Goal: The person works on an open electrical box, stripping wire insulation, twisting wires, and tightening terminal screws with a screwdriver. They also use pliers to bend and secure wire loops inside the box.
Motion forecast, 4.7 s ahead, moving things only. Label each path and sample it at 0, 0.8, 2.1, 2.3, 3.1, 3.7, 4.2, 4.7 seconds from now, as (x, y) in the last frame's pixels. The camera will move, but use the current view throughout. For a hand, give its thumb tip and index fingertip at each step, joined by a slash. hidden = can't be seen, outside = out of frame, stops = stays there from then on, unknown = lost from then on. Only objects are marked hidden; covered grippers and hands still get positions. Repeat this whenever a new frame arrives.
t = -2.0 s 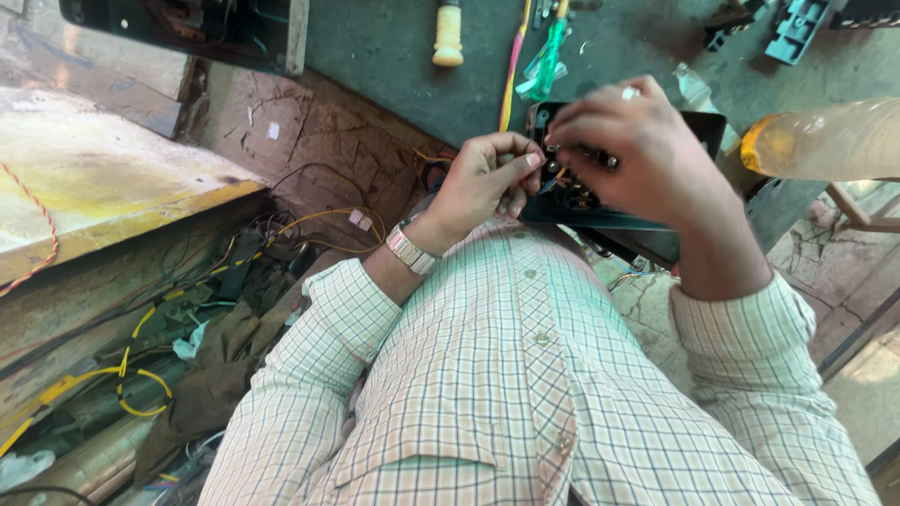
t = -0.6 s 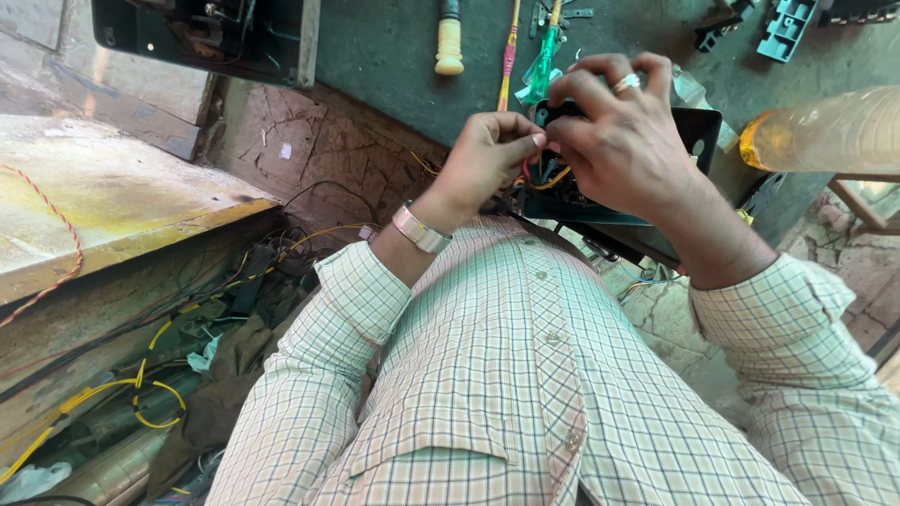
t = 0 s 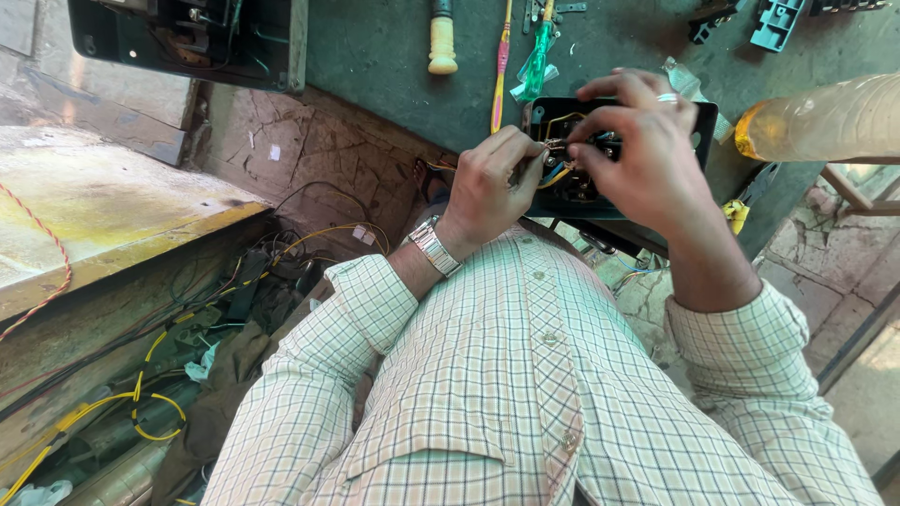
left hand: (543, 160)/(537, 153) (538, 147)/(533, 139) (521, 140)/(519, 132) stops
right hand: (575, 154)/(583, 146) (563, 151)/(569, 142) (559, 103)/(554, 106) (558, 106)/(564, 104) (553, 118)/(551, 117) (552, 119)/(552, 117) stops

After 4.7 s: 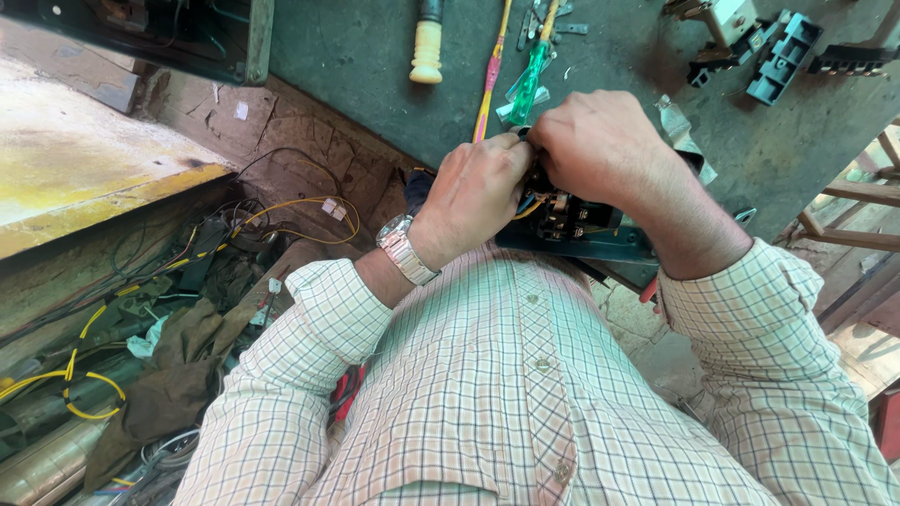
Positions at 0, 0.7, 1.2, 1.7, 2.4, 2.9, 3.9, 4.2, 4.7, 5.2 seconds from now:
left hand: (511, 176)/(516, 168) (513, 178)/(510, 174) (509, 167)/(520, 162) (515, 169)/(523, 167) (507, 170)/(521, 163) (514, 172)/(515, 165) (504, 193)/(514, 183) (505, 186)/(512, 175) (504, 176)/(508, 168) (502, 176)/(507, 170)
right hand: (555, 154)/(557, 151) (548, 148)/(540, 144) (551, 153)/(550, 147) (551, 150)/(549, 145) (548, 150)/(547, 143) (544, 145)/(542, 140) (540, 142)/(538, 137) stops

